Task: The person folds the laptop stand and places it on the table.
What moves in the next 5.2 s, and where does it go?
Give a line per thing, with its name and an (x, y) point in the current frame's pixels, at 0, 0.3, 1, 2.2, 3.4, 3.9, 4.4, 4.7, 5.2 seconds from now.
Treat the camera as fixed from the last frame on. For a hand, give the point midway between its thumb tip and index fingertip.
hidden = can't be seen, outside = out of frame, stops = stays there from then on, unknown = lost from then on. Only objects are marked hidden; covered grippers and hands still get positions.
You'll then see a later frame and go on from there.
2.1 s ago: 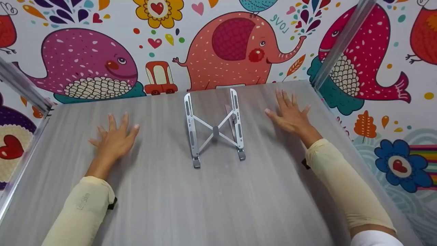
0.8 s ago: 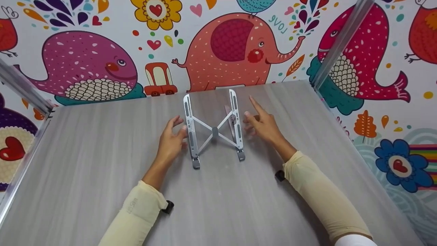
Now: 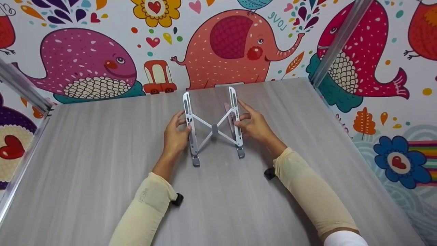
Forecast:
silver folding laptop stand: (214, 129) (214, 129) (214, 128) (214, 126) (214, 120) (212, 120) stops
left hand: (187, 121) (187, 122) (189, 124) (192, 124) (203, 121) (206, 121) (204, 121) (206, 126) (210, 148)
right hand: (236, 115) (235, 115) (234, 118) (231, 118) (222, 118) (216, 117) (212, 118) (211, 118) (210, 95)

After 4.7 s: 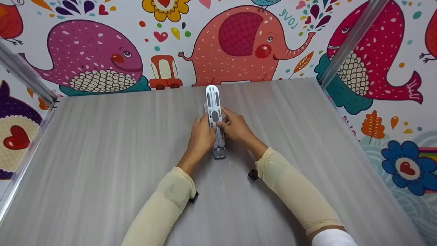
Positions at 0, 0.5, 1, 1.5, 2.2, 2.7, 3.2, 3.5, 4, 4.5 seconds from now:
silver folding laptop stand: (215, 118) (215, 118) (215, 118) (215, 118) (219, 119) (222, 123) stops
left hand: (211, 124) (215, 146) (215, 145) (217, 147) (209, 151) (202, 144) (198, 139) (197, 137) (197, 138) (197, 143)
right hand: (217, 116) (217, 93) (207, 91) (208, 91) (222, 92) (234, 98) (240, 108) (242, 112) (242, 111) (252, 101)

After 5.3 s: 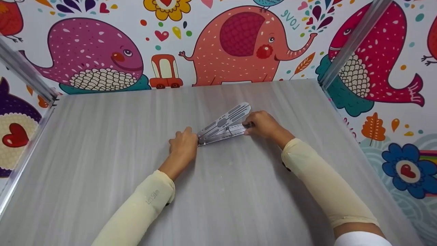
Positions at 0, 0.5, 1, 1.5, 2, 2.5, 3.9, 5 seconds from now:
left hand: (192, 146) (191, 142) (191, 138) (193, 131) (196, 126) (196, 124) (206, 124) (217, 123)
right hand: (242, 131) (242, 133) (244, 139) (244, 147) (244, 154) (241, 159) (242, 153) (241, 164)

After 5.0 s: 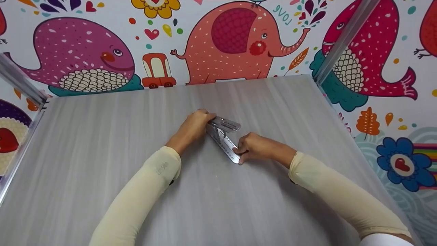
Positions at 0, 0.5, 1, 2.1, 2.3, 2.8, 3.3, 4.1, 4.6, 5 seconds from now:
left hand: (211, 122) (214, 120) (212, 120) (199, 124) (201, 131) (204, 133) (205, 130) (207, 120) (210, 132) (209, 136)
right hand: (236, 163) (230, 167) (223, 171) (225, 140) (225, 132) (225, 130) (222, 128) (217, 122) (215, 132) (216, 138)

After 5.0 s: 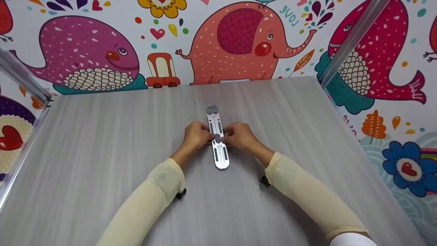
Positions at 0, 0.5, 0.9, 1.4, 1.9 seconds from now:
silver folding laptop stand: (218, 138) (218, 138) (215, 123) stops
left hand: (213, 137) (223, 162) (222, 146) stops
right hand: (221, 139) (222, 165) (219, 147) stops

